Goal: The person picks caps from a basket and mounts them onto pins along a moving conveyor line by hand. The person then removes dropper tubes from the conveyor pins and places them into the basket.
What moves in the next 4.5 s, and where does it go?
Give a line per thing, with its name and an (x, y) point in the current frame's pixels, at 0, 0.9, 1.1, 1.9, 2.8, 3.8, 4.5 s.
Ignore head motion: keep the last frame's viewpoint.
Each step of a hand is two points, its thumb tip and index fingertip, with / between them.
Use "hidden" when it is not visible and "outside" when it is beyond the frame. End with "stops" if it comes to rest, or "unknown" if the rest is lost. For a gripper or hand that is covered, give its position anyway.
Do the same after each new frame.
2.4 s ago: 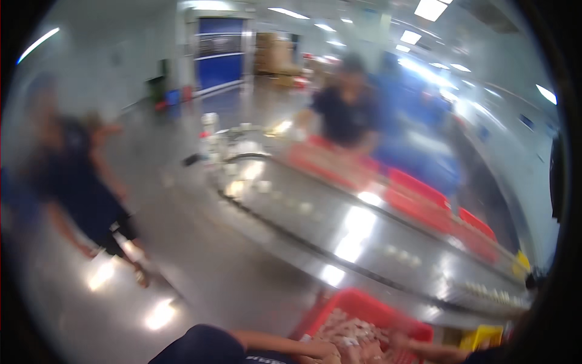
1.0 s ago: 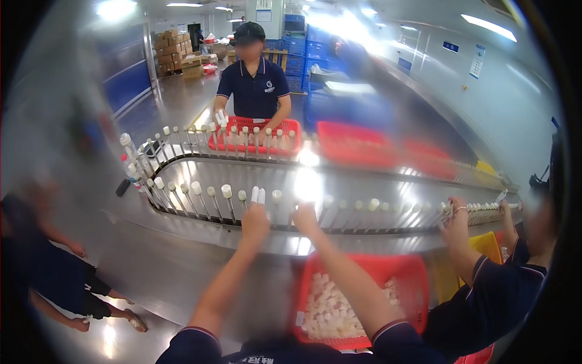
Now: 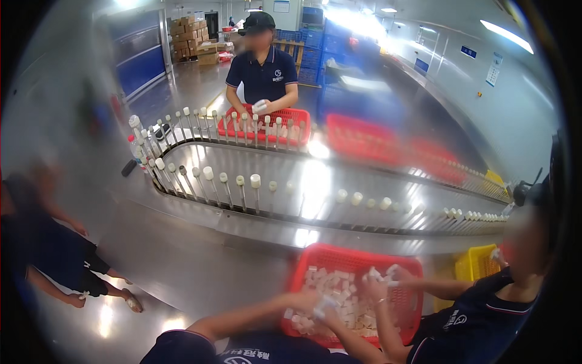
white cap: hidden (220, 158) (247, 180) hidden hidden hidden hidden
white cap: hidden hidden hidden (358, 257) (369, 233) hidden hidden
white cap: hidden (356, 296) (359, 289) (351, 278) (420, 256) (422, 209) (499, 223)
left hand: (318, 312)/(327, 301) (227, 166)/(219, 157) (244, 183)/(239, 179) (351, 270)/(350, 256) (366, 233)/(364, 225) (433, 285)/(432, 278) (435, 308)/(432, 306)
right hand: (316, 314)/(317, 309) (358, 286)/(353, 287) (369, 276)/(360, 276) (353, 266)/(346, 261) (422, 260)/(421, 252) (425, 206)/(422, 205) (497, 229)/(498, 215)

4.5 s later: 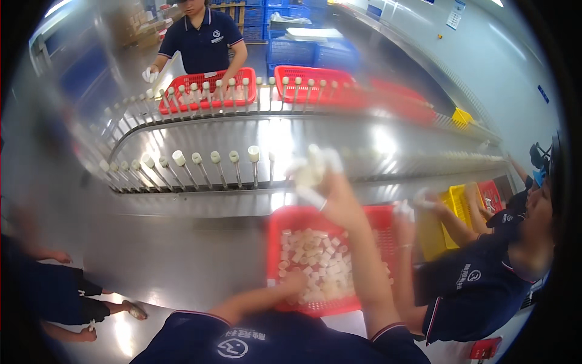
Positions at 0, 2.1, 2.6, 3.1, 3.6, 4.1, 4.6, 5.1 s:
white cap: hidden (391, 197) (434, 149) hidden hidden hidden hidden hidden
white cap: hidden hidden hidden hidden (443, 201) (424, 140) hidden hidden
white cap: hidden hidden hidden hidden hidden (426, 167) (429, 144) (443, 140)
left hand: (301, 289)/(300, 285) (343, 141)/(341, 134) (413, 246)/(411, 246) (433, 245)/(430, 243) (444, 207)/(441, 198) (425, 142)/(422, 133) (444, 166)/(441, 159) (443, 197)/(441, 197)
right hand: (300, 186)/(305, 153) (398, 195)/(387, 191) (432, 149)/(431, 146) (442, 177)/(441, 173) (421, 206)/(421, 206) (450, 163)/(451, 157) (450, 144)/(449, 142) (443, 202)/(441, 201)

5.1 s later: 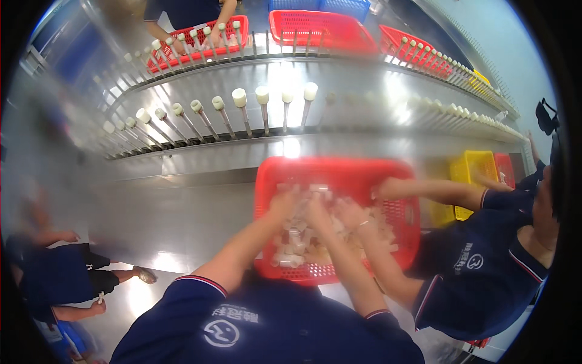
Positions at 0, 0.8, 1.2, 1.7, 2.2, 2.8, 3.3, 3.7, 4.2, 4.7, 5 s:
white cap: hidden (253, 112) (313, 88) hidden hidden hidden hidden hidden hidden hidden hidden
white cap: hidden (356, 149) (354, 89) (405, 89) hidden hidden hidden hidden hidden hidden hidden
white cap: hidden hidden hidden hidden hidden (434, 166) (441, 96) (455, 99) (468, 106) (466, 98) (469, 98)
white cap: hidden hidden hidden hidden hidden (452, 156) (471, 128) (475, 114) (475, 109) hidden hidden
left hand: (288, 203)/(289, 200) (253, 118)/(245, 104) (320, 87)/(312, 76) (396, 156)/(392, 153) (392, 178)/(388, 178) (436, 173)/(429, 159) (443, 102)/(438, 95) (456, 104)/(453, 96) (470, 111)/(467, 100) (466, 103)/(466, 94) (469, 105)/(468, 98)
right hand: (302, 208)/(300, 204) (345, 145)/(348, 135) (364, 97)/(365, 91) (417, 141)/(416, 133) (397, 172)/(395, 172) (452, 161)/(455, 151) (474, 130)/(470, 125) (475, 117)/(475, 106) (474, 108)/(474, 105) (481, 128)/(480, 124) (456, 159)/(455, 155)

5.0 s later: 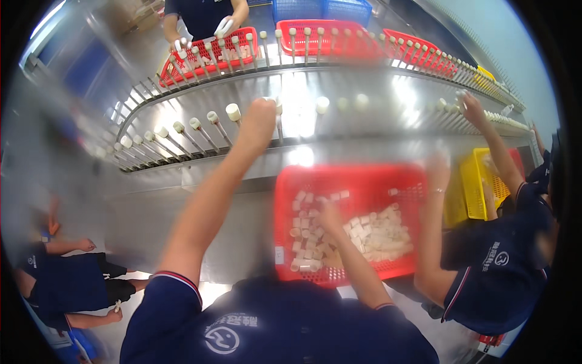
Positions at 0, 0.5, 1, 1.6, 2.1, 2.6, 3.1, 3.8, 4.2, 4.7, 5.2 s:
white cap: hidden (359, 195) (407, 172) (381, 78) (418, 86) hidden hidden hidden hidden hidden hidden
white cap: hidden hidden (374, 177) (346, 85) hidden hidden hidden hidden hidden hidden hidden
white cap: hidden hidden hidden hidden hidden hidden (376, 123) (410, 81) (452, 99) (484, 106) (260, 30)
white cap: hidden hidden hidden hidden hidden hidden (432, 161) (446, 80) hidden hidden hidden
left hand: (277, 120)/(273, 108) (330, 201)/(329, 194) (372, 177)/(373, 170) (351, 89)/(346, 79) (412, 165)/(411, 165) (416, 163)/(413, 163) (379, 130)/(374, 124) (419, 93)/(403, 71) (459, 115)/(449, 90) (491, 120)/(475, 87) (277, 27)/(257, 34)
right hand: (314, 210)/(318, 203) (353, 199)/(357, 190) (404, 184)/(408, 164) (376, 89)/(378, 82) (428, 92)/(428, 84) (425, 161)/(425, 155) (426, 159)/(427, 158) (439, 80)/(438, 76) (434, 210)/(428, 203) (428, 209)/(427, 197) (426, 182)/(426, 174)

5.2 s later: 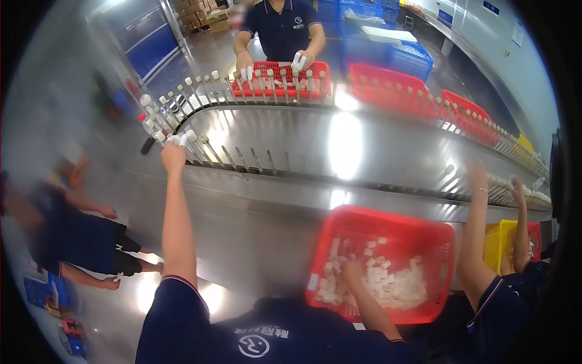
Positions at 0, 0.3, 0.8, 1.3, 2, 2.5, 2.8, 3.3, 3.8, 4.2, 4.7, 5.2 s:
white cap: hidden hidden hidden (418, 242) (441, 177) (471, 153) hidden hidden hidden hidden hidden hidden
white cap: hidden hidden (396, 262) (427, 261) (477, 172) (482, 153) hidden hidden hidden hidden hidden hidden
white cap: hidden hidden hidden hidden hidden hidden hidden hidden (491, 234) (492, 177) (497, 142) hidden
white cap: hidden hidden hidden hidden hidden hidden hidden hidden hidden (509, 175) (503, 156) hidden
left hand: (189, 138)/(182, 139) (235, 134)/(223, 132) (391, 243)/(393, 236) (412, 245)/(415, 242) (448, 174)/(441, 171) (474, 165)/(468, 156) (481, 208)/(480, 206) (470, 229)/(470, 227) (494, 235)/(489, 231) (495, 179)/(491, 173) (496, 149)/(495, 146) (502, 220)/(500, 220)
right hand: (337, 270)/(341, 263) (356, 257)/(358, 254) (392, 264)/(394, 256) (419, 260)/(423, 255) (481, 173)/(478, 170) (483, 158)/(484, 157) (489, 199)/(489, 197) (471, 220)/(471, 220) (483, 222)/(483, 220) (508, 176)/(508, 173) (502, 158)/(502, 151) (501, 226)/(500, 224)

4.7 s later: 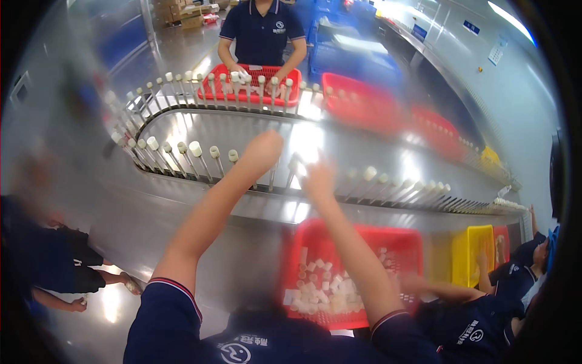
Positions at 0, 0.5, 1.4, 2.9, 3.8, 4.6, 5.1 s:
white cap: hidden hidden (350, 280) (350, 173) hidden hidden hidden
white cap: hidden hidden hidden hidden (380, 254) (370, 164) hidden
handful of white caps: hidden hidden hidden hidden (360, 261) (335, 260) (307, 251)
left hand: (272, 154)/(273, 148) (338, 271)/(337, 269) (353, 280)/(354, 273) (352, 178)/(349, 166) (364, 261)/(366, 254) (339, 259)/(342, 255) (307, 237)/(315, 245)
right hand: (297, 169)/(294, 156) (344, 277)/(346, 274) (365, 274)/(364, 269) (374, 180)/(375, 174) (378, 256)/(377, 250) (368, 173)/(367, 165) (324, 265)/(327, 259)

